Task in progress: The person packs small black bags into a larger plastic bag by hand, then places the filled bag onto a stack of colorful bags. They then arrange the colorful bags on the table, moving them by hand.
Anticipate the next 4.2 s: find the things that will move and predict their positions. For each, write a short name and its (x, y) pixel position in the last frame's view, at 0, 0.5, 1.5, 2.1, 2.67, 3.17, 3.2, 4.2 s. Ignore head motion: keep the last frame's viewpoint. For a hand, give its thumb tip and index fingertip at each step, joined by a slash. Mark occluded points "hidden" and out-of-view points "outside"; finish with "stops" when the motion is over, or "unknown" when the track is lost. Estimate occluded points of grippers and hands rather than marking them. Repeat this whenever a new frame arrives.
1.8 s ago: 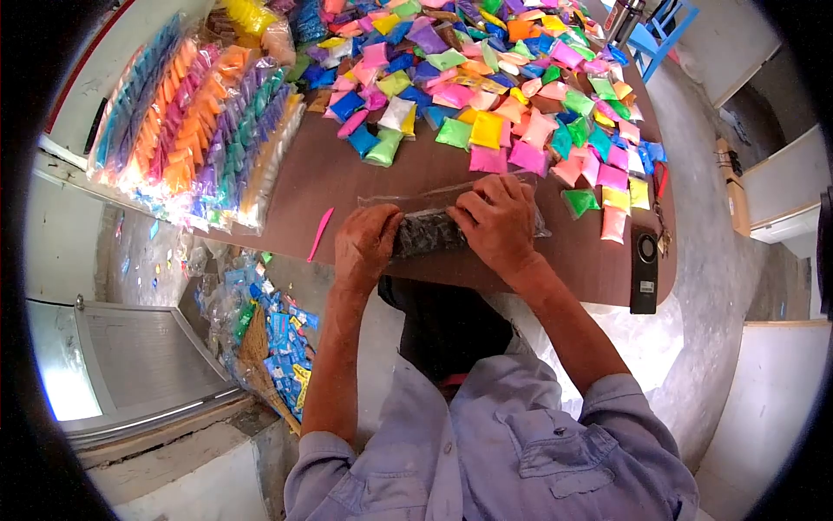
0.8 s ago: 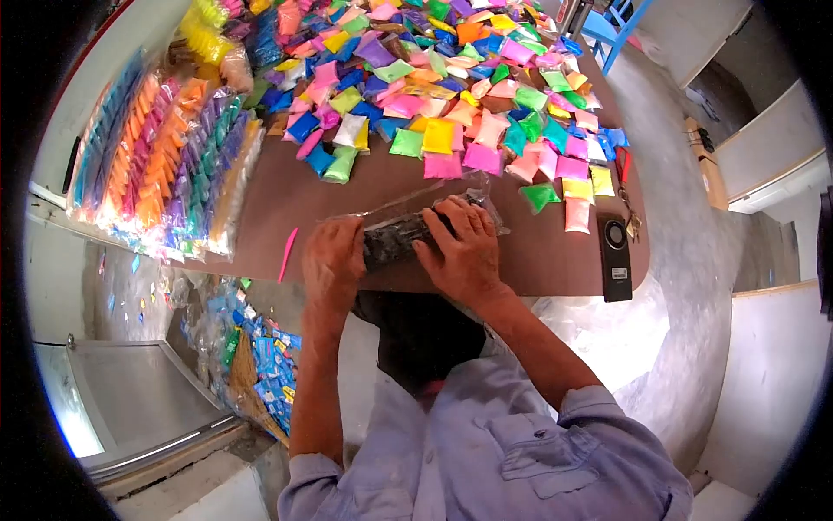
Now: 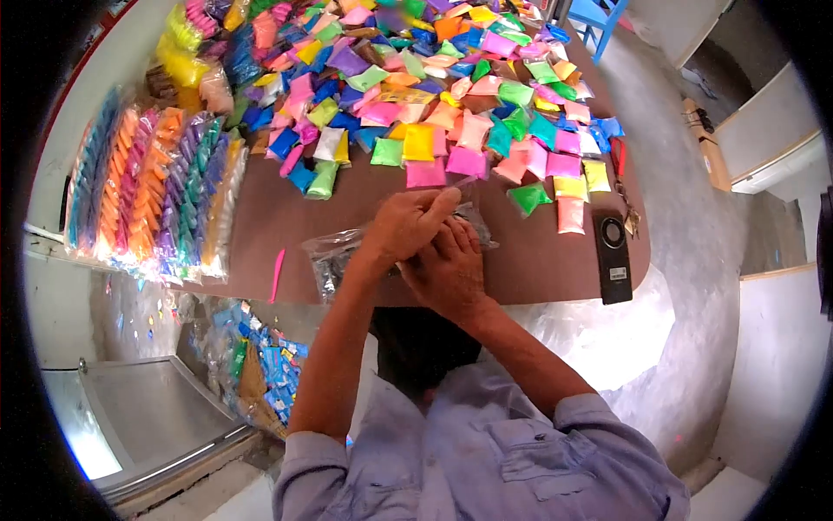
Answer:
left hand: (451, 194)/(444, 200) (367, 235)/(366, 214) (357, 283)/(368, 264) (359, 289)/(370, 270) (353, 290)/(363, 271) (352, 290)/(359, 271) (352, 291)/(358, 271) (347, 317)/(324, 287)
right hand: (403, 258)/(412, 226) (404, 259)/(412, 230) (402, 261)/(413, 233) (404, 262)/(420, 223) (432, 273)/(427, 241) (438, 266)/(436, 245) (439, 265)/(436, 245) (456, 258)/(458, 217)

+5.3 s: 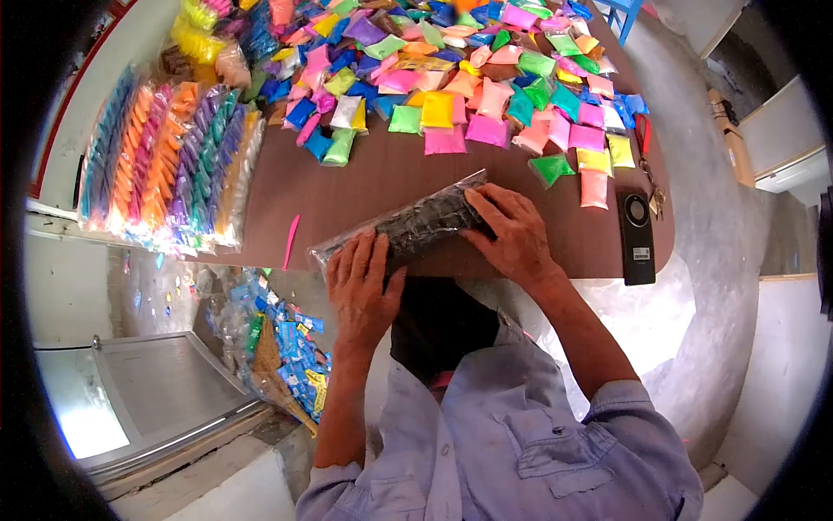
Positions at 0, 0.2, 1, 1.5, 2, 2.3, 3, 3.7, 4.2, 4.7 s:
long clear bag of black packets: (410, 227) (407, 230) (411, 227) (403, 235) (403, 232) (398, 234) (387, 257) (367, 256) (176, 180) (140, 150)
left hand: (397, 271)/(382, 236) (364, 283)/(346, 250) (393, 271)/(383, 234) (368, 278)/(340, 253) (369, 274)/(354, 247) (344, 289)/(326, 260) (340, 302)/(326, 271) (305, 285)/(307, 280) (149, 251)/(161, 282) (122, 226)/(138, 226)
right hand: (470, 233)/(469, 192) (470, 234)/(471, 194) (472, 234)/(473, 194) (472, 233)/(473, 196) (470, 231)/(470, 194) (469, 232)/(470, 195) (480, 245)/(479, 213) (449, 218)/(450, 203) (213, 81)/(234, 67) (149, 79)/(162, 68)

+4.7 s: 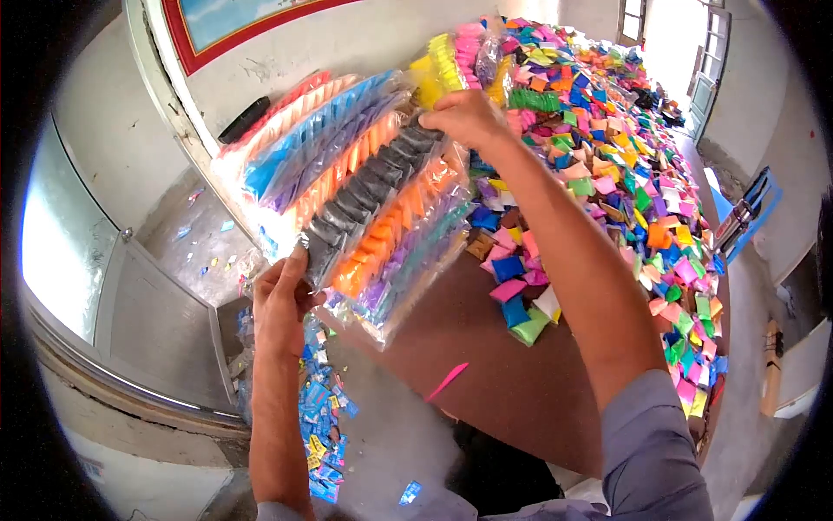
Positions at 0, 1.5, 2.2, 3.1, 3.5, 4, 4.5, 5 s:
left hand: (296, 251)/(310, 262) (376, 275)/(347, 221) (361, 260)/(355, 220) (342, 256)/(338, 218) (351, 263)/(340, 218) (374, 258)/(360, 200) (396, 225)/(398, 179) (535, 406)/(541, 386)
right hand: (420, 121)/(429, 118) (409, 212)/(436, 169) (406, 223)/(437, 185) (366, 215)/(395, 178) (376, 217)/(405, 181) (409, 255)/(437, 218) (544, 396)/(554, 376) (592, 440)/(599, 427)

